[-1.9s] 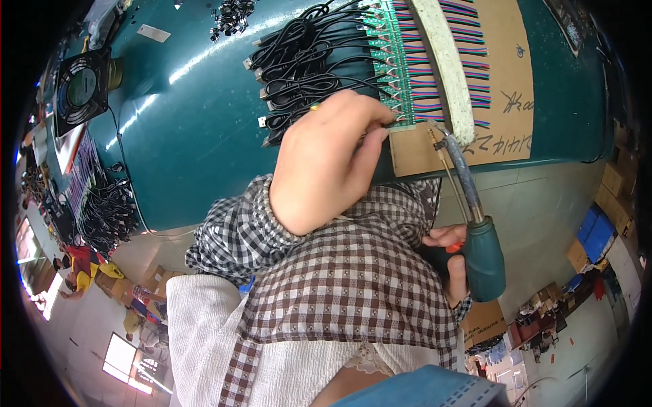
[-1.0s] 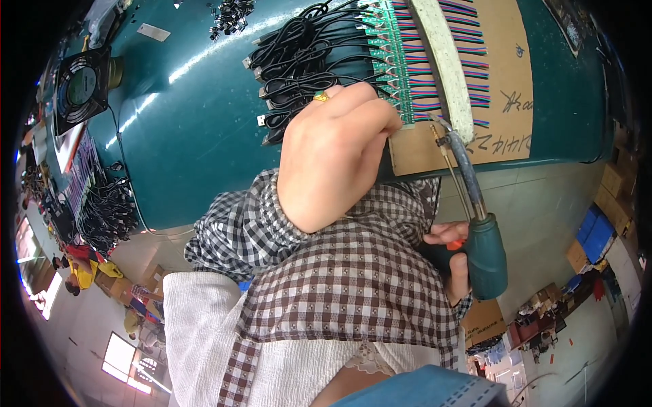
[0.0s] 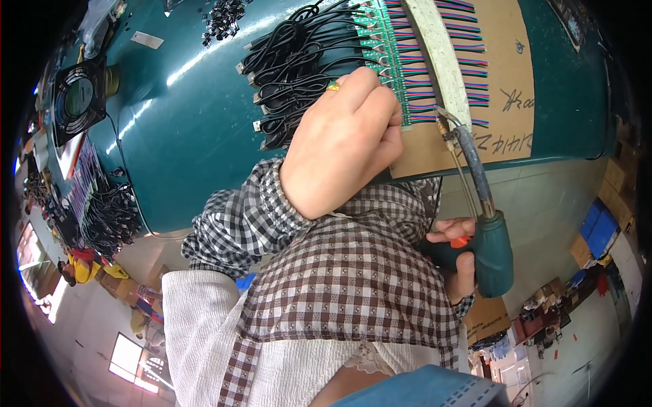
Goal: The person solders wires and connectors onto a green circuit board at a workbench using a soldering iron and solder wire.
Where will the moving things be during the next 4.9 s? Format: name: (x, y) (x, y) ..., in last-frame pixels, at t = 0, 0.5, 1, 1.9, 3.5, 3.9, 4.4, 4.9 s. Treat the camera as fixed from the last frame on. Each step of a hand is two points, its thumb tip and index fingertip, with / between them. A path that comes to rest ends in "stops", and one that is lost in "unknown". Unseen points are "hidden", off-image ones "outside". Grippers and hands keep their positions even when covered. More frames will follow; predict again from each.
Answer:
green soldering gun: (490, 226) (474, 235) (468, 234) (474, 236) (541, 207) (586, 190) (597, 109) (607, 114)
circuit board strip with black cables: (386, 59) (386, 59) (386, 59) (386, 59) (386, 59) (386, 59) (386, 59) (358, 84)
pale metal weight bar: (441, 59) (441, 59) (441, 59) (441, 59) (441, 59) (441, 59) (441, 59) (406, 71)
right hand: (471, 258)/(466, 218) (443, 265)/(448, 241) (434, 264)/(443, 245) (441, 269)/(447, 237) (542, 231)/(523, 202) (590, 197)/(581, 174) (608, 100)/(594, 85) (424, 108)/(455, 72)

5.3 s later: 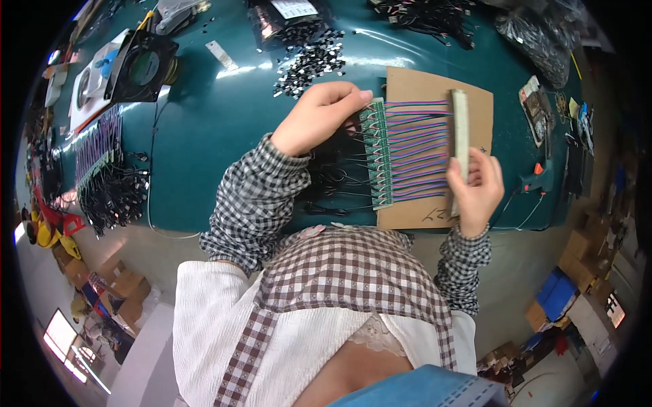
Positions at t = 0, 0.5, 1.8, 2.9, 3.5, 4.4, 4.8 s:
circuit board strip with black cables: (378, 153) (394, 152) (373, 161) (369, 174) (383, 168) stops
pale metal weight bar: (459, 148) (470, 139) stops
left hand: (370, 96)/(368, 114) (339, 91)/(347, 110) (291, 104)/(317, 104) (311, 120)/(332, 127) (327, 118)/(342, 128) (322, 111)/(340, 119) (329, 108)/(348, 115)
right hand: (455, 163)/(470, 153) (468, 203)/(442, 180) (465, 181)/(424, 181) (448, 184)/(421, 187) (457, 181)/(426, 177) (450, 197)/(429, 185) (452, 192)/(425, 181)

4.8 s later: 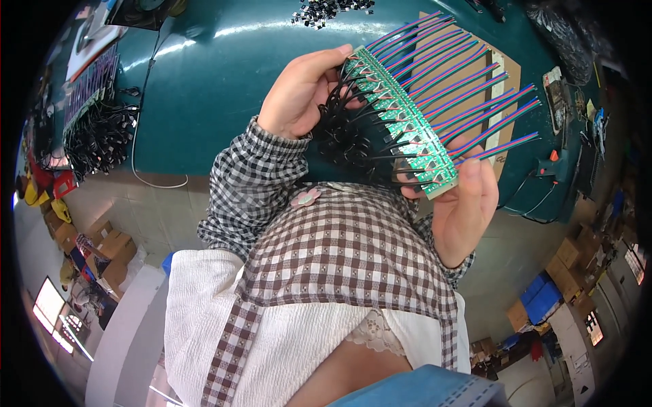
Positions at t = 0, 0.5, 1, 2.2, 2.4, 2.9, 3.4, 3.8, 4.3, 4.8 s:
circuit board strip with black cables: (405, 115) (405, 122) (286, 119) (67, 121) stops
pale metal weight bar: (496, 104) (496, 104) (496, 104) (496, 104) (496, 104) (496, 104) (496, 104) (496, 104) (557, 153) (503, 139)
stack of circuit boards with colored wires: hidden hidden hidden hidden hidden hidden hidden (424, 106) (430, 101) (457, 123)
left hand: (344, 49)/(363, 61) (348, 42)/(367, 59) (276, 122)/(267, 55) unknown
right hand: (482, 156)/(448, 142) (463, 190)/(449, 161) (475, 131)/(441, 105) (466, 104)/(435, 90) (474, 129)/(454, 113) outside unknown

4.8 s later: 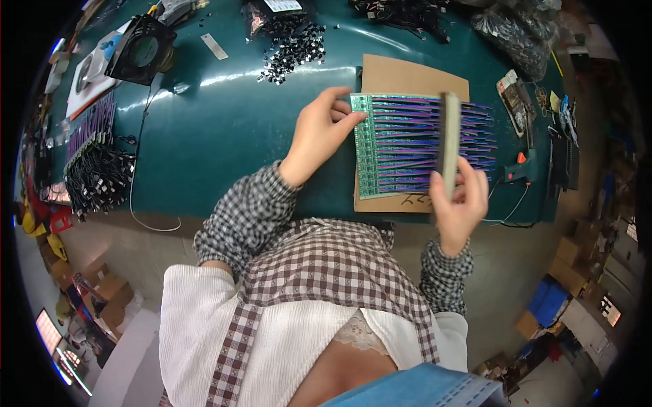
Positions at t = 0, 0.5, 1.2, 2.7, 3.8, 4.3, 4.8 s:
pale metal weight bar: (449, 148) (410, 129) (416, 128) (423, 130) (426, 136) stops
left hand: (355, 110)/(344, 89) (363, 105)/(359, 86) (367, 109)/(360, 94) (371, 117)/(361, 122) (374, 120)/(369, 127) (323, 81)/(321, 71) (330, 67)/(323, 63)
right hand: (438, 176)/(458, 159) (406, 159)/(425, 138) (415, 161)/(431, 138) (422, 160)/(437, 147) (529, 174)/(523, 191) unknown

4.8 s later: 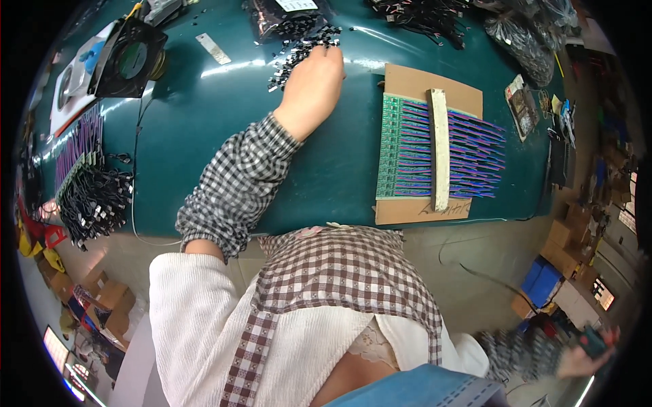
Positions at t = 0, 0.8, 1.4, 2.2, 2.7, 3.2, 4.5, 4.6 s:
green soldering gun: hidden (481, 171) (486, 156) (465, 137) (471, 181) (474, 179) (448, 183) (448, 183)
small black connector: hidden (372, 108) (413, 141) (399, 150) (374, 107) stops
left hand: (339, 73)/(331, 68) (361, 108)/(367, 106) (400, 141)/(404, 136) (383, 149)/(386, 144) (372, 105)/(367, 111) stops

